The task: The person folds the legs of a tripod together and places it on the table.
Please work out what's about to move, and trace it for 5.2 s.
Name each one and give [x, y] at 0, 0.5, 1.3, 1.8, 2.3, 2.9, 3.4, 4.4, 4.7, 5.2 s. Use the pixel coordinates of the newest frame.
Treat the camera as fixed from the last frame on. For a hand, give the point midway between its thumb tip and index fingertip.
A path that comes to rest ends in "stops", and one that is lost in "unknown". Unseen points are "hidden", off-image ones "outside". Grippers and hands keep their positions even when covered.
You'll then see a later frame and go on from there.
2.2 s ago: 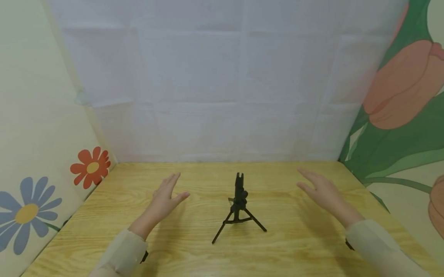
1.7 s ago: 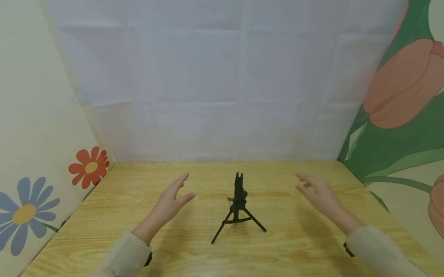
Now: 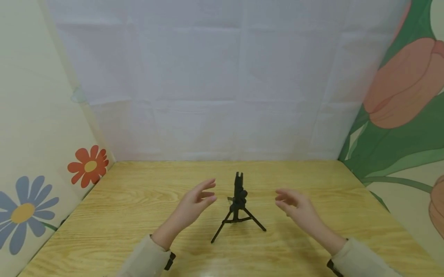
right hand: [268, 196] [260, 203] [251, 208] [246, 210] [244, 211] [242, 212] [240, 213] stops

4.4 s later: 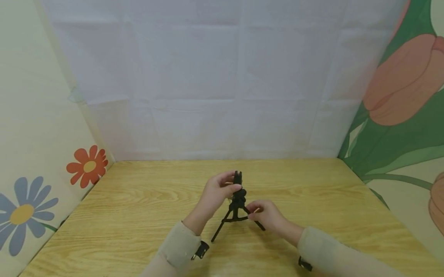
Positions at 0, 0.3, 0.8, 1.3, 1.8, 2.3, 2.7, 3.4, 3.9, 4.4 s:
black mini tripod: [237, 203] [237, 203] [237, 202] [237, 200] [237, 199] [238, 198] [238, 197] stops
right hand: [239, 214] [238, 213] [238, 212] [237, 211] [237, 209] [237, 208] [237, 205] stops

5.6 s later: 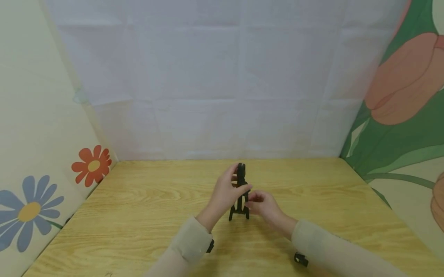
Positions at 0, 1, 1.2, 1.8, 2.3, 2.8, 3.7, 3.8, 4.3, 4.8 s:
black mini tripod: [241, 192] [234, 188] [233, 187] [231, 186] stops
left hand: [240, 173] [226, 167] [223, 166] [220, 163] [218, 163] [219, 162] [219, 162] [219, 162] [222, 160] [217, 161]
right hand: [238, 201] [234, 201] [234, 198] [232, 200] stops

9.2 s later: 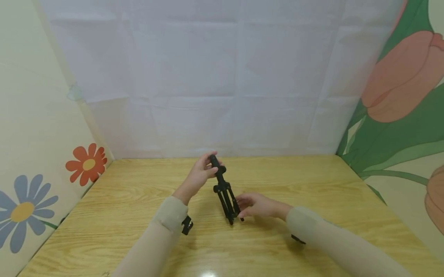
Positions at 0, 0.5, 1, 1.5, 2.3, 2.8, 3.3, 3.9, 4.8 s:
black mini tripod: [223, 189] [222, 189] [221, 189] [220, 188] [219, 188] [220, 189] [221, 189] [226, 190] [231, 193]
left hand: [210, 159] [209, 158] [207, 159] [207, 160] [207, 160] [207, 160] [204, 162] [201, 167] [201, 184]
right hand: [228, 207] [225, 207] [223, 210] [222, 211] [220, 212] [221, 212] [223, 208] [232, 203] [244, 199]

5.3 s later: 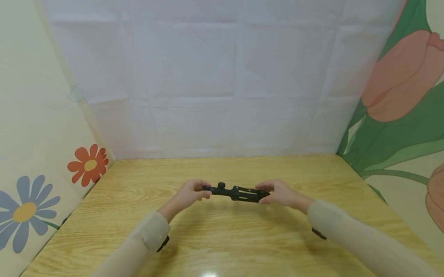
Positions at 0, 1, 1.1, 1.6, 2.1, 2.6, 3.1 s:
black mini tripod: [236, 193] [240, 198] [240, 199] stops
left hand: [204, 189] [210, 202] [210, 203] [209, 204] stops

